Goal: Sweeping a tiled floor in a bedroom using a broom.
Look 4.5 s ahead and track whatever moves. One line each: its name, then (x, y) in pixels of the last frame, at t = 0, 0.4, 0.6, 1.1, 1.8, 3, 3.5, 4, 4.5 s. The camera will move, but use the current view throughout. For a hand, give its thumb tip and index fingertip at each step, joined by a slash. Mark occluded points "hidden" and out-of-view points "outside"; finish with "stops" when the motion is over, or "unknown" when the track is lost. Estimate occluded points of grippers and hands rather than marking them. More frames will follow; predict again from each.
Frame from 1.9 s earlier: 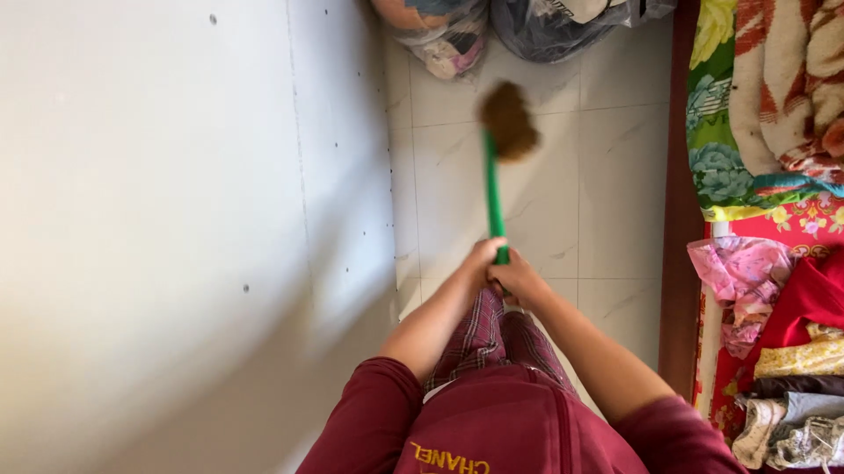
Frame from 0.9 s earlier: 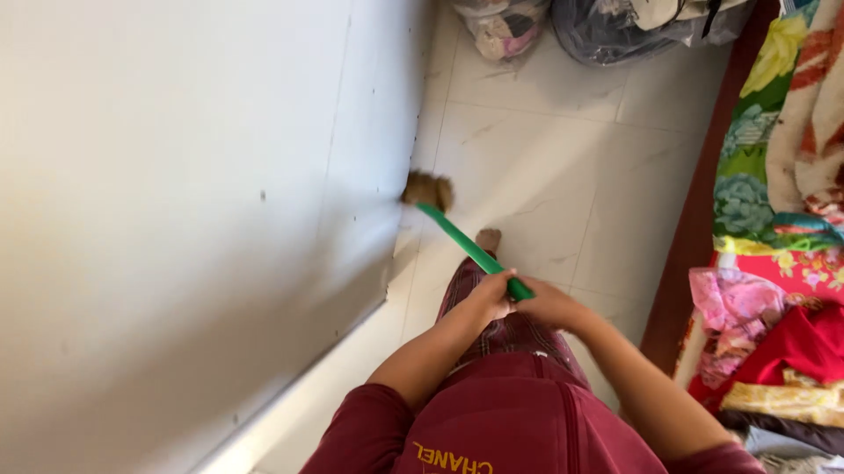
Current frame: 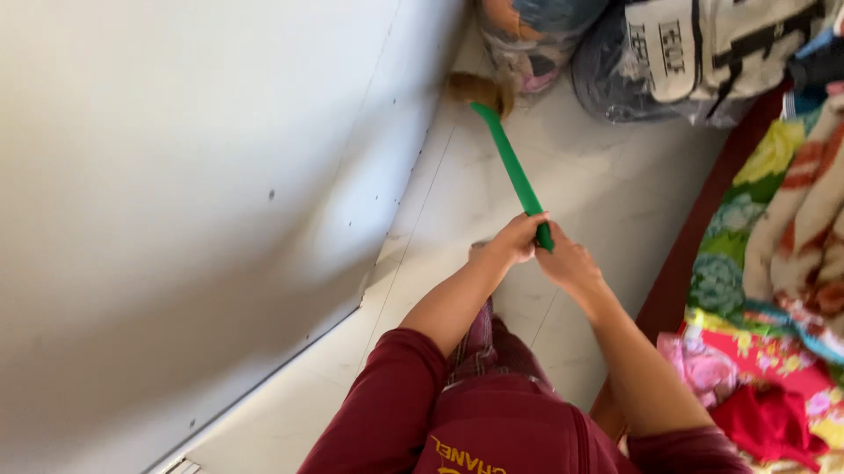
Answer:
broom with green handle: (506, 155) (534, 167) (567, 146) (513, 218) (461, 254) (333, 448) outside outside outside
left hand: (546, 213)/(546, 217) (613, 210)/(618, 221) (639, 208)/(639, 216) (613, 243)/(614, 251) (525, 269)/(537, 272) (402, 426)/(385, 429) (376, 451)/(379, 450) (309, 465)/(310, 466) (273, 443)/(287, 429)
right hand: (540, 245)/(548, 226) (616, 236)/(614, 211) (634, 238)/(641, 207) (638, 268)/(621, 253) (534, 304)/(524, 283) outside outside outside (268, 460)/(271, 453)

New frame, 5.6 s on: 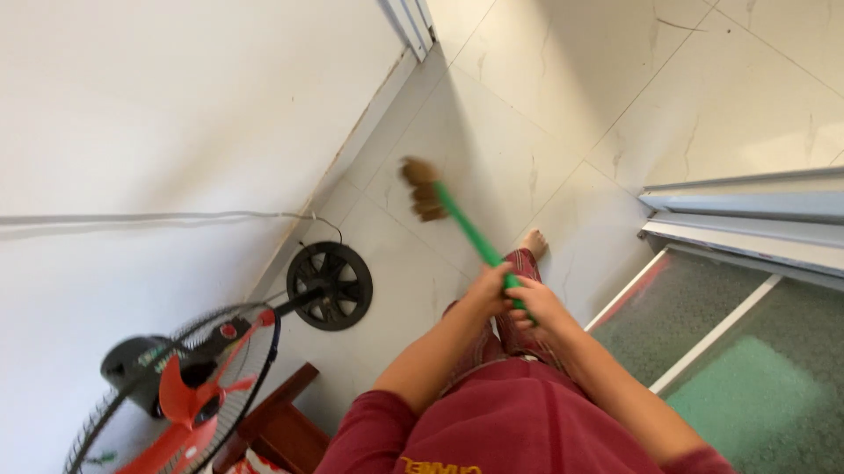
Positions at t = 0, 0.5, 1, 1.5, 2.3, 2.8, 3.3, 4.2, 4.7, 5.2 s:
broom with green handle: (468, 230) (553, 108) (610, 98) outside (671, 81) (736, 110) (537, 307) (570, 236) (500, 272) (416, 356)
left hand: (510, 262)/(507, 265) (580, 189)/(575, 188) (630, 157)/(628, 169) (676, 38)/(664, 38) (647, 149)/(632, 156) (647, 176)/(629, 189) (481, 313)/(459, 302) (515, 214)/(501, 211) (451, 256)/(433, 245) (414, 317)/(410, 302)
right hand: (510, 290)/(502, 279) (574, 221)/(584, 189) (625, 165)/(618, 159) (680, 36)/(682, 27) (655, 154)/(651, 155) (614, 180)/(626, 184) (492, 295)/(485, 285) (525, 182)/(521, 184) (436, 262)/(445, 256) (409, 320)/(410, 319)

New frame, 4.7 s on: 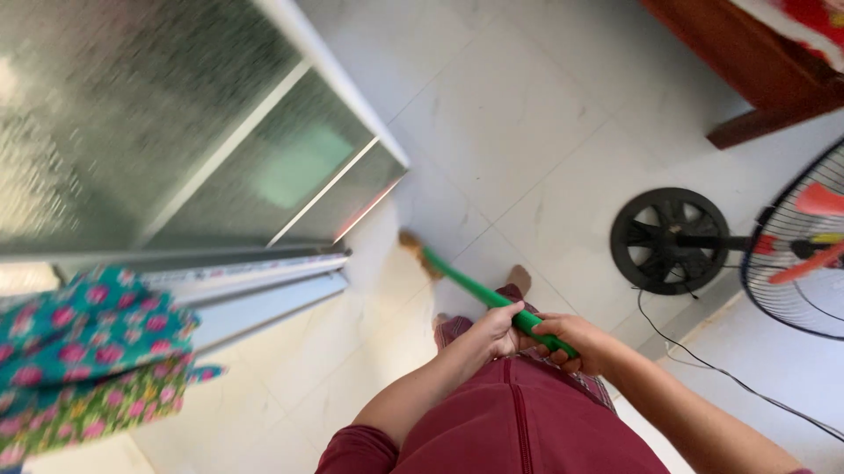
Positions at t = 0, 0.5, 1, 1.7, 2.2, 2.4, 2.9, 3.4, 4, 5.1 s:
broom with green handle: (475, 288) (574, 205) (557, 129) (733, 119) outside outside outside outside outside outside
black pedestal fan with red blades: (765, 245) (765, 245) (765, 245) (765, 245) (765, 245) (765, 245) (765, 245) outside (841, 293) (656, 394)
left hand: (520, 300)/(536, 314) (569, 236)/(571, 250) (580, 168)/(587, 184) (678, 152)/(665, 172) (839, 156)/(826, 181) (804, 184)/(827, 194) outside outside outside (825, 293)/outside
right hand: (535, 329)/(525, 328) (575, 264)/(574, 261) (617, 170)/(600, 168) (732, 129)/(717, 132) outside outside outside outside outside (742, 469)/(725, 467)

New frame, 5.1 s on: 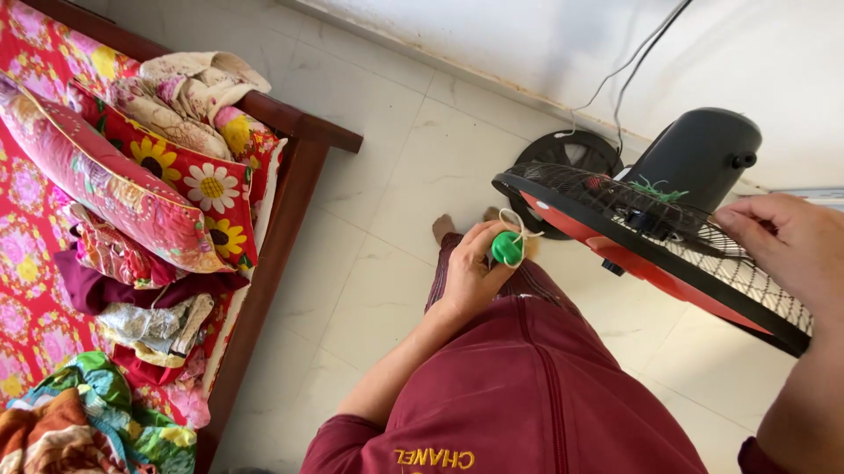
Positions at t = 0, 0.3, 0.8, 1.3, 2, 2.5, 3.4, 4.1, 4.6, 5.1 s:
broom with green handle: (508, 245) (470, 237) (400, 210) (347, 188) (373, 150) (413, 202) (424, 225) (346, 134) (335, 139) (346, 86)
black pedestal fan with red blades: (646, 221) (647, 217) (653, 210) (621, 199) stops
left hand: (518, 257)/(514, 232) (488, 247)/(476, 225) (414, 222)/(404, 202) (364, 226)/(362, 198) (378, 227)/(388, 208) (407, 265)/(425, 248) (438, 283)/(456, 269) (379, 171)/(396, 161) (364, 153)/(389, 164) (387, 101)/(408, 109)
right hand: (722, 218)/(723, 221) (736, 222)/(729, 218) (698, 223)/(694, 211) (382, 213)/(393, 194) (379, 235)/(393, 219) (417, 270)/(423, 255) (451, 303)/(459, 282) (370, 180)/(386, 161) (362, 148)/(366, 156) (379, 103)/(379, 103)

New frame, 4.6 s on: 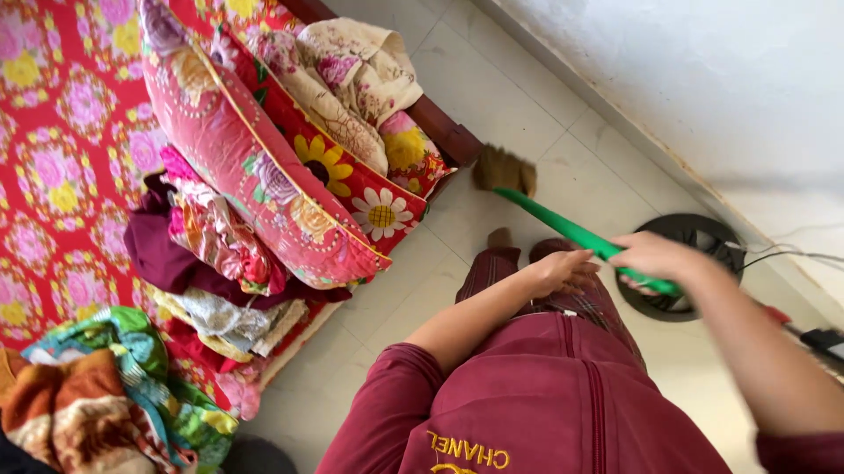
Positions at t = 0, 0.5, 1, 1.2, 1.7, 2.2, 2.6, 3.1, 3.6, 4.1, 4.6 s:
broom with green handle: (564, 228) (575, 158) (582, 83) (549, 55) outside outside outside outside outside outside outside
left hand: (589, 251)/(599, 262) (625, 196)/(635, 206) (653, 104)/(674, 112) (596, 93)/(610, 100) outside outside outside outside outside outside outside
right hand: (611, 261)/(600, 261) (629, 205)/(619, 197) (675, 102)/(654, 99) (602, 86)/(591, 86) outside outside outside outside outside outside outside

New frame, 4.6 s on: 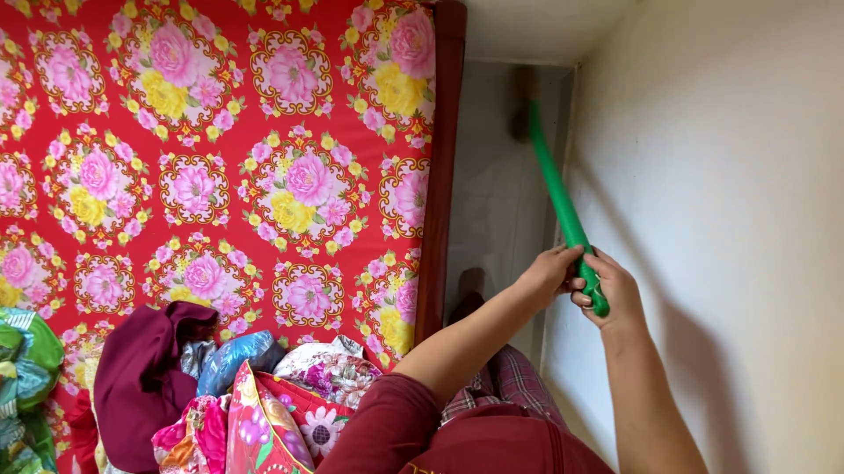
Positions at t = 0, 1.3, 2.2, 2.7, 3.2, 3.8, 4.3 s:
broom with green handle: (557, 191) (541, 185) (498, 351) (489, 457) outside outside outside
left hand: (578, 245)/(584, 252) (585, 199)/(612, 204) (525, 366)/(545, 370) (518, 464)/(540, 464) outside outside outside
right hand: (589, 254)/(576, 245) (588, 253)/(585, 236) (537, 410)/(537, 392) outside outside outside outside

